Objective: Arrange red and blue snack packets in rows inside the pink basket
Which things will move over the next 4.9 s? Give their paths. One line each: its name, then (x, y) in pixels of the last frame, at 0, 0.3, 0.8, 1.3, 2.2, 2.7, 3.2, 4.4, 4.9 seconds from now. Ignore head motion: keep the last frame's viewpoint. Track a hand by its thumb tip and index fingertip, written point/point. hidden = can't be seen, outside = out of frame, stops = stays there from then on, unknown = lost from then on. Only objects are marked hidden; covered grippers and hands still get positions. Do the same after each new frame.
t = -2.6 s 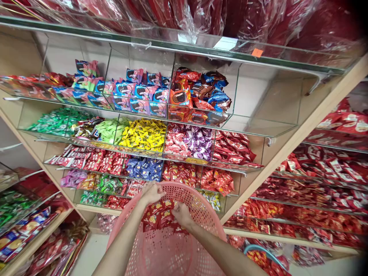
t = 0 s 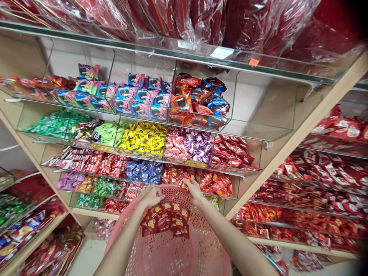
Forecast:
red snack packet: (185, 184) (181, 204) (180, 210) (182, 213) (185, 212) hidden hidden hidden hidden
red snack packet: hidden hidden hidden hidden hidden hidden hidden (185, 189) (178, 194)
right hand: (184, 178)/(183, 179) (181, 195)/(182, 199) (181, 210)/(184, 206) (185, 221)/(184, 218) (184, 200)/(189, 205) (186, 184)/(180, 180) unknown

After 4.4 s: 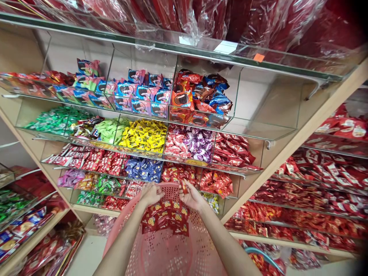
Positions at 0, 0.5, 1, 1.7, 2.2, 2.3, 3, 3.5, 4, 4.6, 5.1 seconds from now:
red snack packet: (185, 187) (178, 192) (172, 196) (171, 206) (169, 208) (169, 209) (166, 203) hidden hidden hidden hidden
red snack packet: hidden hidden hidden hidden hidden hidden hidden hidden (177, 177) (174, 202) (172, 205)
right hand: (184, 181)/(181, 184) (179, 187)/(174, 187) (171, 201)/(171, 187) (170, 202)/(171, 198) (169, 202)/(172, 203) (167, 202)/(170, 203) (166, 195)/(171, 200) (177, 170)/(179, 173) (178, 169)/(180, 171) (178, 198)/(181, 201) (177, 196)/(182, 206)

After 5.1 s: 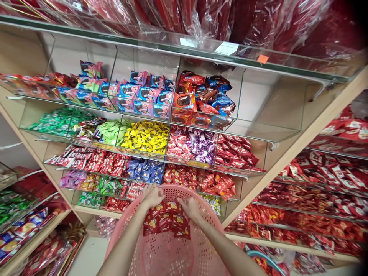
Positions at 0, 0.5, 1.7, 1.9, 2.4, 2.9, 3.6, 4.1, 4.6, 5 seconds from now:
pink perforated plastic basket: (167, 242) (168, 232) (168, 236) (168, 236) (167, 237) (168, 238) (168, 237) (169, 238) (169, 237) (168, 231)
right hand: (179, 198)/(184, 207) (176, 178)/(175, 172) (170, 198)/(167, 186) (173, 192)/(174, 189) (172, 197)/(171, 202) (174, 192)/(177, 199) (171, 199)/(169, 186) unknown

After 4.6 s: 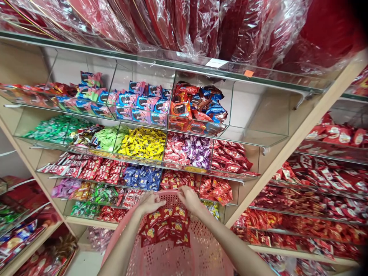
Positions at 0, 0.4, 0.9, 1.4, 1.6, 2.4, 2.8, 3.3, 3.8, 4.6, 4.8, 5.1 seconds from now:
red snack packet: hidden hidden (184, 184) (168, 201) (165, 205) (163, 208) (164, 209) (162, 208) (162, 208) (165, 198) stops
left hand: (166, 201)/(157, 206) (166, 201)/(157, 206) (164, 200)/(157, 205) (162, 193)/(162, 195) (162, 197)/(163, 199) (159, 196)/(158, 202) (159, 196)/(158, 202) (159, 196)/(157, 202) (158, 197)/(158, 202) (164, 203)/(159, 205) stops
right hand: (180, 195)/(179, 193) (179, 188)/(182, 186) (185, 179)/(183, 181) (174, 198)/(175, 204) (172, 201)/(173, 207) (169, 205)/(171, 210) (169, 205)/(171, 210) (167, 204)/(169, 206) (158, 201)/(163, 206) (169, 193)/(172, 196) (172, 195)/(174, 196) (173, 198)/(176, 199)

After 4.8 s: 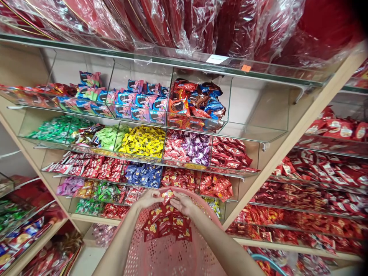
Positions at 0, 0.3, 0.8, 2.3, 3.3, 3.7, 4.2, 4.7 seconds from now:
red snack packet: hidden hidden hidden hidden (179, 179) (179, 179) (177, 204) (170, 212)
right hand: (172, 192)/(174, 193) (173, 194)/(176, 195) (176, 204)/(179, 201) (186, 204)/(193, 213) (178, 188)/(176, 182) (178, 184)/(178, 175) (172, 205)/(176, 200) (173, 209)/(176, 209)

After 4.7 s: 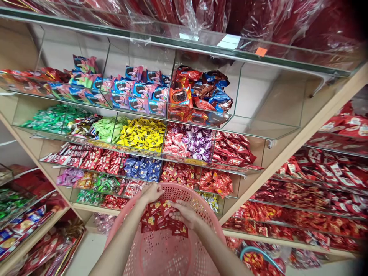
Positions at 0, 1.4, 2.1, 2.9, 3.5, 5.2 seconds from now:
bunch of red snack packets: (163, 219) (159, 217) (158, 217) (162, 211) (166, 209) (164, 218)
right hand: (171, 203)/(174, 204) (166, 219)/(167, 210) (165, 221)/(164, 209) (155, 225)/(160, 218) (146, 231)/(152, 217) unknown

